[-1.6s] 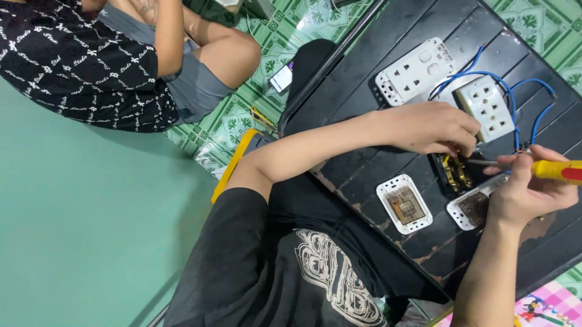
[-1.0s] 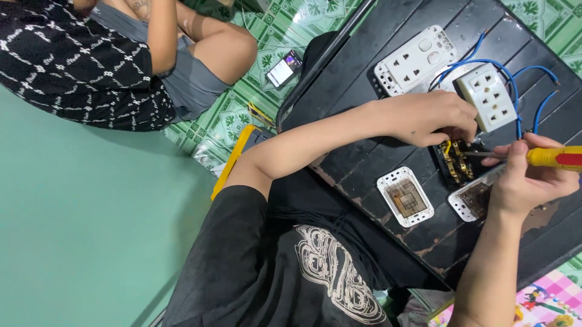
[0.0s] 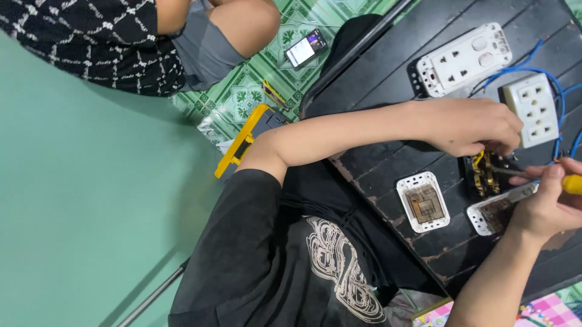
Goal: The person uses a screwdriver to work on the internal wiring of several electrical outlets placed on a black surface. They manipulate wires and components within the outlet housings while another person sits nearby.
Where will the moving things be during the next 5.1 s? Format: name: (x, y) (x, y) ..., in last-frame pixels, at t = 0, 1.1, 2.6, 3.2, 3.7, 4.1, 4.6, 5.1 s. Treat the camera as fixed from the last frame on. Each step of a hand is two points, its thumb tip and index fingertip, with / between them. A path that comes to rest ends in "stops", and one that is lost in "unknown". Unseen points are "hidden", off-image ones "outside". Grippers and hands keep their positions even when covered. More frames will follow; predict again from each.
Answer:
yellow and red screwdriver: (567, 183) (572, 192) outside (553, 207) (546, 211) (537, 202) (535, 196) (529, 185)
left hand: (485, 143)/(494, 156) (483, 146)/(496, 157) (473, 163)/(505, 157) (485, 158)/(499, 155) (485, 157)/(498, 156) (492, 157)/(500, 155) (471, 167)/(478, 158) (476, 164)/(479, 159)
right hand: (557, 167)/(560, 162) (562, 176)/(562, 172) (522, 180)/(534, 168) (497, 169)/(508, 164) (493, 171)/(508, 162) (486, 165)/(490, 162) (494, 169)/(510, 159) (475, 168)/(503, 165)

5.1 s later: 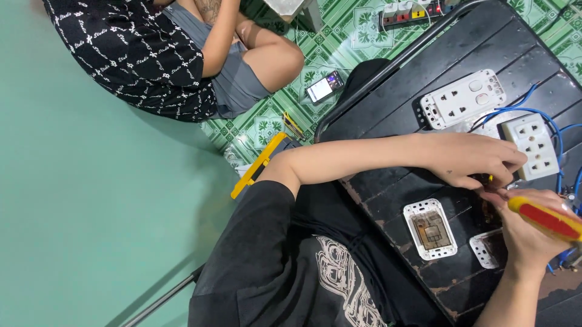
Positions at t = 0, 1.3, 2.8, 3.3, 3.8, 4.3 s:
yellow and red screwdriver: (538, 214) (548, 199) (547, 213) (550, 208) (551, 213) (544, 219)
left hand: (483, 190)/(484, 184) (488, 193)/(500, 188) (486, 192)/(492, 184) (485, 191)/(488, 185) (492, 193)/(492, 185) (491, 191)/(493, 186)
right hand: (485, 196)/(511, 193) (502, 184)/(518, 186) (504, 188)/(512, 194) (508, 190)/(514, 188) (512, 185)/(518, 195) (497, 190)/(518, 197)

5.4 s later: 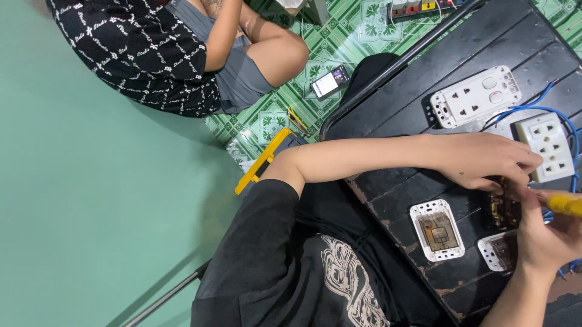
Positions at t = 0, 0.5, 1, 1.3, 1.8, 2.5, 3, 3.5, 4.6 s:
yellow and red screwdriver: (559, 203) (558, 207) (569, 205) outside (577, 220) (544, 215) (543, 219) (544, 217) (556, 214)
left hand: (501, 192)/(509, 188) (495, 189)/(505, 186) (492, 190)/(510, 186) (495, 198)/(521, 198) (510, 183)/(522, 189) (512, 184)/(521, 188) (497, 187)/(511, 185) (494, 185)/(505, 181) (482, 178)/(495, 176)
right hand: (527, 185)/(541, 195) (523, 185)/(534, 197) (513, 184)/(534, 193) (531, 192)/(536, 192) (527, 201)/(523, 200) (501, 204)/(531, 198) (510, 198)/(523, 198) (505, 198)/(510, 190) (534, 219)/(562, 216)

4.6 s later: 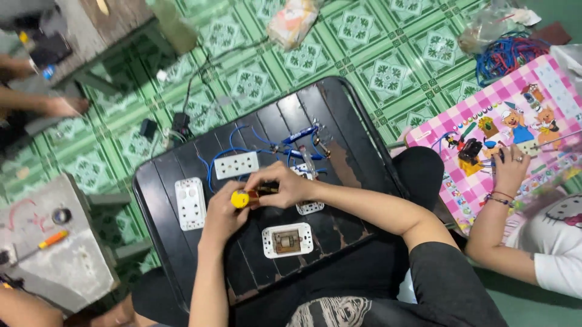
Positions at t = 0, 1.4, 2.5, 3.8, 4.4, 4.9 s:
yellow and red screwdriver: (245, 198) (250, 180) (248, 188) (241, 185) (232, 200) (269, 163)
left hand: (249, 201)/(247, 196) (249, 198)/(245, 199) (251, 195)/(242, 198) (249, 193)/(245, 195) (253, 195)/(250, 194) (248, 185)/(248, 185)
right hand: (248, 208)/(245, 196) (242, 200)/(235, 191) (239, 198)/(237, 196) (246, 191)/(241, 191) (249, 206)/(241, 193) (258, 184)/(253, 177)

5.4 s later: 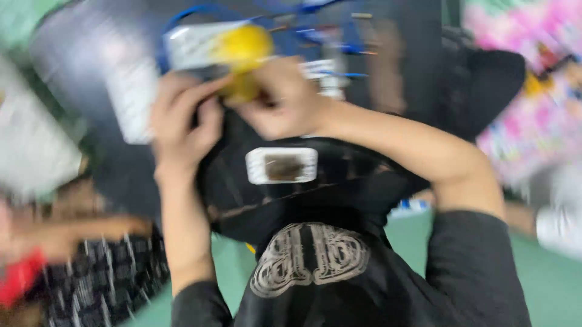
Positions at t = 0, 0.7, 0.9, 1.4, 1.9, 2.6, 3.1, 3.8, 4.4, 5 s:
yellow and red screwdriver: (243, 65) (219, 49) (246, 22) (285, 12) (261, 32) (260, 44) (281, 45) (287, 31) (287, 28) (285, 33)
left hand: (208, 94)/(221, 79) (257, 101)/(241, 83) (246, 89)/(236, 79) (238, 95)/(231, 83) (235, 93)/(227, 86) (233, 94)/(223, 89) (240, 99)/(231, 90) (213, 82)/(209, 86) (204, 75)/(211, 78) (216, 76)/(220, 74)
right hand: (233, 100)/(243, 93) (241, 87)/(224, 58) (232, 60)/(231, 54) (243, 52)/(242, 44) (229, 70)/(229, 63) (226, 78)/(227, 75) (238, 74)/(239, 66) (239, 62)/(248, 54) (242, 67)/(248, 56) (241, 72)/(244, 65)

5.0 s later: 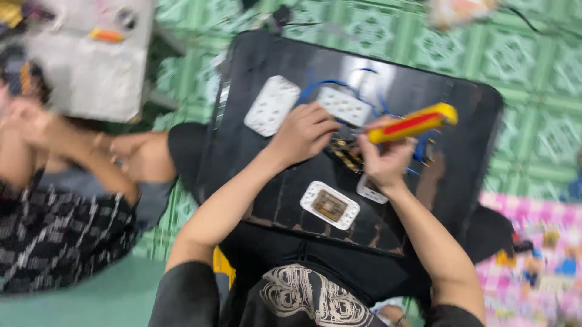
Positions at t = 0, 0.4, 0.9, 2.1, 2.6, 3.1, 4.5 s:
yellow and red screwdriver: (403, 127) (389, 127) (383, 120) (387, 127) (384, 124) (382, 124) (428, 135)
left hand: (334, 128)/(337, 128) (340, 128)/(348, 127) (343, 128)/(344, 128) (343, 128)/(345, 131) (346, 129)/(347, 132) (345, 129)/(347, 131) (347, 126)/(352, 125)
right hand: (359, 133)/(364, 131) (359, 137)/(363, 129) (366, 139)/(367, 135) (374, 143)/(378, 148) (371, 143)/(375, 146) (369, 144)/(373, 144) (388, 125)/(398, 124)

